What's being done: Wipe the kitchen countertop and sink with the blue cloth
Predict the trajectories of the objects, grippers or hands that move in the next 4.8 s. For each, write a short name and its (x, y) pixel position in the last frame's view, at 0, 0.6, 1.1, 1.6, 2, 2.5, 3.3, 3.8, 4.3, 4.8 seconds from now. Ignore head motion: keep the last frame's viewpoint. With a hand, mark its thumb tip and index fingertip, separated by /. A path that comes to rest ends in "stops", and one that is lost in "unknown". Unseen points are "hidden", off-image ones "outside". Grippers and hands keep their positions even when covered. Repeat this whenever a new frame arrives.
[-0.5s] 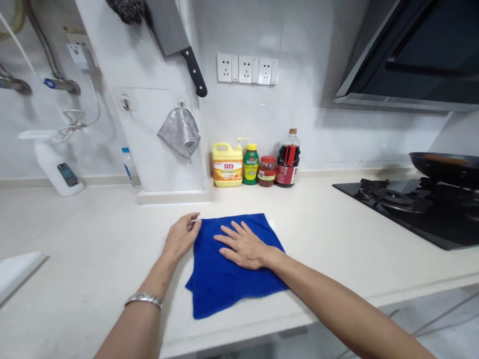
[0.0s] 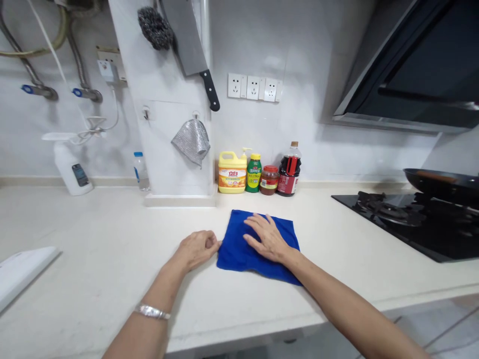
blue cloth: (257, 245) (252, 242) (254, 249) (265, 248) (256, 274) (366, 267) (199, 298) (193, 239) (158, 236) (153, 234)
left hand: (220, 242)/(215, 248) (212, 247)/(207, 256) (225, 239)/(227, 231) (236, 257)/(237, 241) (206, 236)/(203, 225) (206, 235)/(203, 225) (142, 240)/(146, 245) (143, 244)/(144, 253) (145, 244)/(145, 249) (145, 248)/(145, 258)
right hand: (244, 239)/(242, 226) (251, 215)/(249, 222) (264, 223)/(258, 217) (274, 234)/(272, 225) (250, 267)/(246, 243) (347, 256)/(344, 241) (179, 299)/(183, 264) (175, 234)/(183, 220) (140, 234)/(151, 220) (140, 232)/(149, 219)

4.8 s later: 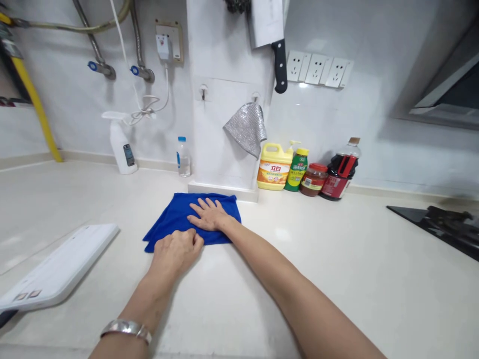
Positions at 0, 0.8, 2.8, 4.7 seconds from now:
blue cloth: (196, 220) (315, 263) hidden (411, 239)
left hand: (196, 235)/(193, 245) (195, 235)/(194, 242) (291, 267)/(283, 260) unknown
right hand: (187, 217)/(191, 204) (301, 254)/(295, 234) unknown

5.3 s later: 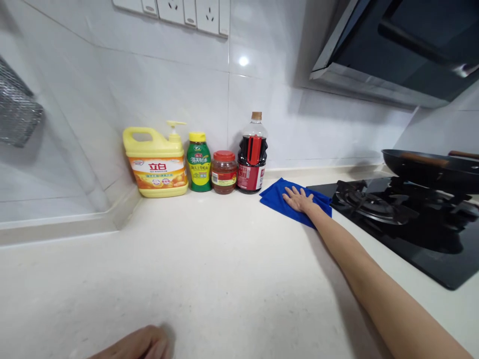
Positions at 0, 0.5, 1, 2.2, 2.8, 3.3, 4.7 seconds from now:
blue cloth: (295, 202) (282, 224) hidden outside outside (184, 289) (323, 316)
right hand: (283, 194)/(287, 188) (266, 217)/(265, 204) unknown

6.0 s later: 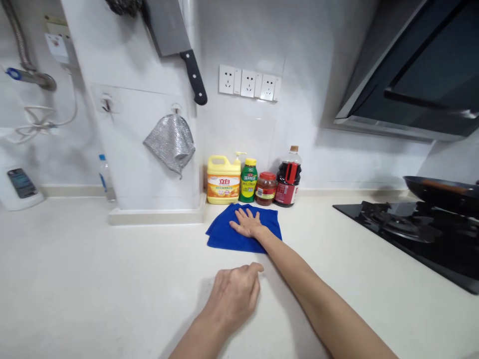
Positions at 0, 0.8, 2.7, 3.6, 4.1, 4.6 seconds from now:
blue cloth: (244, 228) (233, 303) (412, 308) (238, 314) (182, 316) (90, 304)
left hand: (251, 279)/(261, 272) (214, 250)/(219, 242) (213, 251)/(213, 251) (261, 284)/(245, 258) (214, 300)/(199, 266) (124, 279)/(118, 259)
right hand: (228, 222)/(234, 212) (211, 312)/(201, 271) (386, 290)/(383, 269) (293, 240)/(282, 236) (307, 249)/(299, 247) (305, 259)/(295, 254)

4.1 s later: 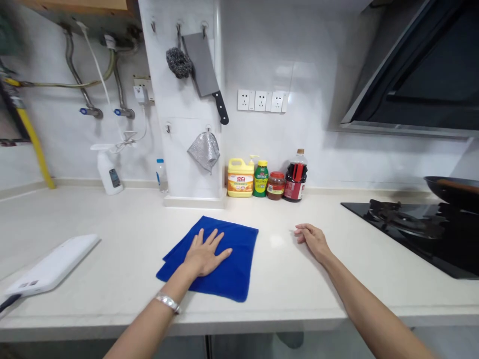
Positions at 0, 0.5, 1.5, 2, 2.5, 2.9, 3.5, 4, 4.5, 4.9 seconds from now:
blue cloth: (213, 257) (162, 245) (156, 229) (203, 225) (221, 242) (207, 265) (141, 283) (137, 267) (189, 286) (214, 290)
left hand: (232, 250)/(222, 233) (179, 234)/(173, 224) (177, 220)/(170, 212) (220, 216)/(207, 209) (238, 237)/(232, 225) (227, 256)/(219, 240) (162, 269)/(161, 250) (162, 252)/(155, 239) (218, 277)/(209, 254) (241, 296)/(233, 267)
right hand: (301, 228)/(297, 228) (300, 236)/(294, 233) (294, 235)/(288, 235) (291, 235)/(285, 233) (292, 233)/(286, 233) (293, 234)/(287, 235) (294, 238)/(287, 238) (289, 237)/(284, 238) (287, 240)/(280, 238) (287, 242)/(281, 239)

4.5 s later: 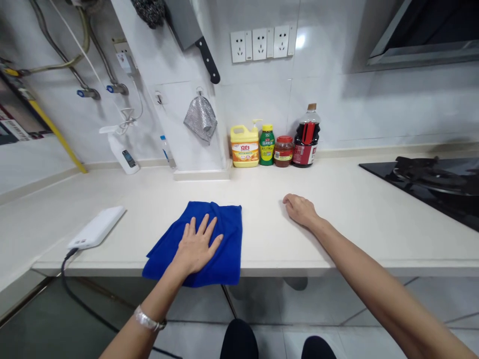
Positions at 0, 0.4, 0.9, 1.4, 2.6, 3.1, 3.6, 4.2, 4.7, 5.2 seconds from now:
blue cloth: (198, 243) (218, 245) (258, 254) (196, 260) (214, 257) (278, 254) (298, 245) (305, 235) (296, 218) (297, 219)
left hand: (222, 236)/(214, 218) (241, 250)/(235, 228) (285, 277)/(279, 247) (199, 281)/(205, 254) (228, 262)/(227, 245) (302, 269)/(300, 246) (284, 220)/(286, 220) (281, 206)/(285, 210) (265, 198)/(261, 201) (234, 177)/(237, 193)
right hand: (290, 204)/(283, 202) (290, 205)/(284, 203) (293, 206)/(286, 205) (293, 208)/(288, 207) (285, 207)/(277, 206) (304, 253)/(291, 232) (315, 222)/(302, 208) (311, 209)/(298, 196) (301, 192)/(294, 189) (300, 189)/(294, 187)

